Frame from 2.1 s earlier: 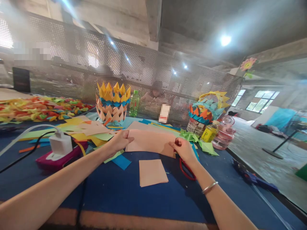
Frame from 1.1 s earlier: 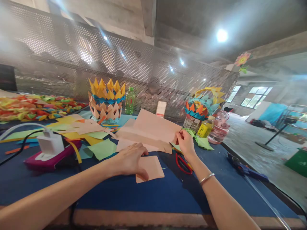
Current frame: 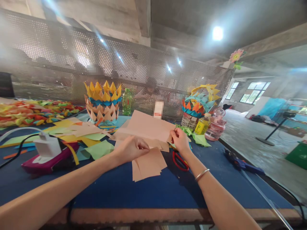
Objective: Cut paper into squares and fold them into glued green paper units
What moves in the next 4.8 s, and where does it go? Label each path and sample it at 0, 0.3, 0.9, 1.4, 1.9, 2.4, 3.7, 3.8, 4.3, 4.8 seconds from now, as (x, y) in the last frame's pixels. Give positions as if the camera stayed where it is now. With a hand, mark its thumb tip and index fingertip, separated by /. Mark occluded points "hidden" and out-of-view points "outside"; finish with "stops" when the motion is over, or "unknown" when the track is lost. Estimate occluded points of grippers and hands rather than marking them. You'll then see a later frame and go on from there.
long peach paper sheet: (150, 128) (149, 128) (147, 131) (139, 129) (139, 129) (139, 129) (139, 129) (139, 129) (142, 137) (145, 138)
peach paper square: (150, 161) (150, 158) (151, 156) (152, 143) (150, 144) (149, 144) (157, 139) (156, 137) (162, 144) (167, 141)
left hand: (149, 151)/(144, 155) (149, 152)/(141, 154) (149, 151)/(141, 156) (149, 152)/(141, 155) (147, 155)/(141, 156) (147, 153)/(139, 158) (148, 136)/(145, 152) (145, 133)/(148, 151) (127, 122)/(132, 119) unknown
right hand: (172, 131)/(173, 135) (171, 132)/(172, 135) (169, 133)/(169, 130) (152, 148)/(156, 150) (150, 152)/(155, 153) (149, 154)/(153, 153) (159, 135)/(167, 123) (160, 133)/(168, 122) (162, 140)/(162, 134) (167, 136)/(170, 134)

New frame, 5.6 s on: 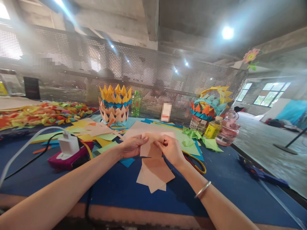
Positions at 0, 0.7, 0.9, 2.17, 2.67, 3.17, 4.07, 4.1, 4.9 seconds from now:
red and yellow scissors: (194, 164) (194, 164) (194, 164) (194, 164) (194, 164) (187, 157) (140, 147) (142, 147) (149, 148)
long peach paper sheet: (152, 139) (151, 140) (151, 140) (155, 142) (154, 138) (152, 130) (141, 123) (141, 123) (143, 125)
peach paper square: (151, 149) (150, 150) (150, 150) (152, 148) (145, 140) (146, 133) (139, 129) (140, 130) (141, 132)
left hand: (152, 138)/(156, 140) (152, 140)/(158, 141) (153, 140)/(157, 141) (155, 147)/(159, 143) (148, 140)/(143, 138) (147, 135)/(145, 133) (144, 128)/(143, 126) (144, 128)/(144, 126) (146, 129)/(146, 128)
right hand: (154, 142)/(157, 145) (153, 142)/(153, 142) (153, 142)/(156, 145) (161, 133)/(159, 139) (186, 137)/(185, 141) (194, 163)/(188, 151) (156, 144)/(158, 147) (156, 144)/(158, 148) (155, 147)/(158, 150)

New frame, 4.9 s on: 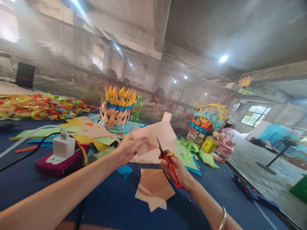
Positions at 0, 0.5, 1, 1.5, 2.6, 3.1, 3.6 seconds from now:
long peach paper sheet: (156, 135) (157, 135) (157, 135) (158, 136) (160, 141) stops
peach paper square: (146, 140) (146, 140) (146, 141) (147, 141) (149, 146) stops
left hand: (152, 138)/(150, 136) (152, 138)/(150, 136) (152, 138)/(150, 136) (152, 138)/(151, 136) (156, 143)/(155, 141) stops
right hand: (160, 159)/(161, 161) (159, 160)/(161, 162) (158, 160)/(162, 165) (157, 161)/(161, 164) (159, 161)/(165, 172) unknown

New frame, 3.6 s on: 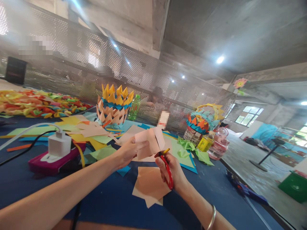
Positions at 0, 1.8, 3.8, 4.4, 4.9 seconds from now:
long peach paper sheet: (156, 139) (164, 142) (158, 142) hidden hidden
peach paper square: (146, 144) (149, 149) (151, 151) (153, 154) (149, 149)
left hand: (153, 141)/(152, 140) (157, 147)/(156, 145) (157, 150)/(158, 147) (159, 154)/(160, 152) (155, 148)/(155, 147)

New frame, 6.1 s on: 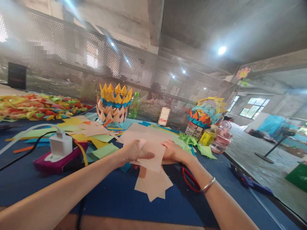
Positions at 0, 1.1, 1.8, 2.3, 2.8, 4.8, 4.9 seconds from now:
long peach paper sheet: (161, 146) (155, 151) (153, 149) (153, 150) (154, 150) (156, 152) (156, 151)
left hand: (155, 156)/(151, 157) (154, 149)/(153, 148) (156, 149)/(153, 143) (155, 147)/(155, 145) (156, 145)/(156, 145) (154, 151)/(147, 156) (156, 151)/(149, 157)
right hand: (159, 157)/(160, 147) (159, 149)/(160, 146) (158, 150)/(159, 150) (157, 150)/(154, 148) stops

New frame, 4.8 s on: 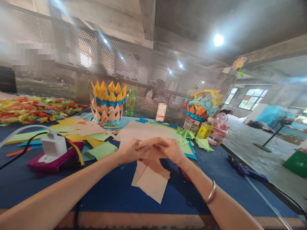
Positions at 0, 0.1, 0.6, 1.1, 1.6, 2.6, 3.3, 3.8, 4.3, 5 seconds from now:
red and yellow scissors: (186, 174) (186, 174) (186, 166) (176, 149) (159, 149) (158, 151) (160, 151) stops
long peach paper sheet: (153, 148) (153, 147) (149, 139) (144, 131) (137, 125) (142, 128) (142, 128) (146, 133) (147, 133) (148, 136)
left hand: (150, 148)/(144, 153) (152, 148)/(146, 154) (150, 140)/(145, 150) (143, 131)/(142, 139) (137, 125)/(140, 132) (143, 129)/(145, 136) (143, 129)/(145, 138) (147, 133)/(148, 141) (147, 134)/(148, 143) (150, 135)/(151, 145)
right hand: (154, 145)/(152, 147) (155, 144)/(154, 146) (186, 163)/(184, 160) (168, 148)/(170, 145) (154, 143)/(156, 149) (153, 147)/(155, 152) (150, 150)/(157, 152) (154, 146)/(156, 153) (152, 147)/(158, 153) (154, 145)/(163, 161)

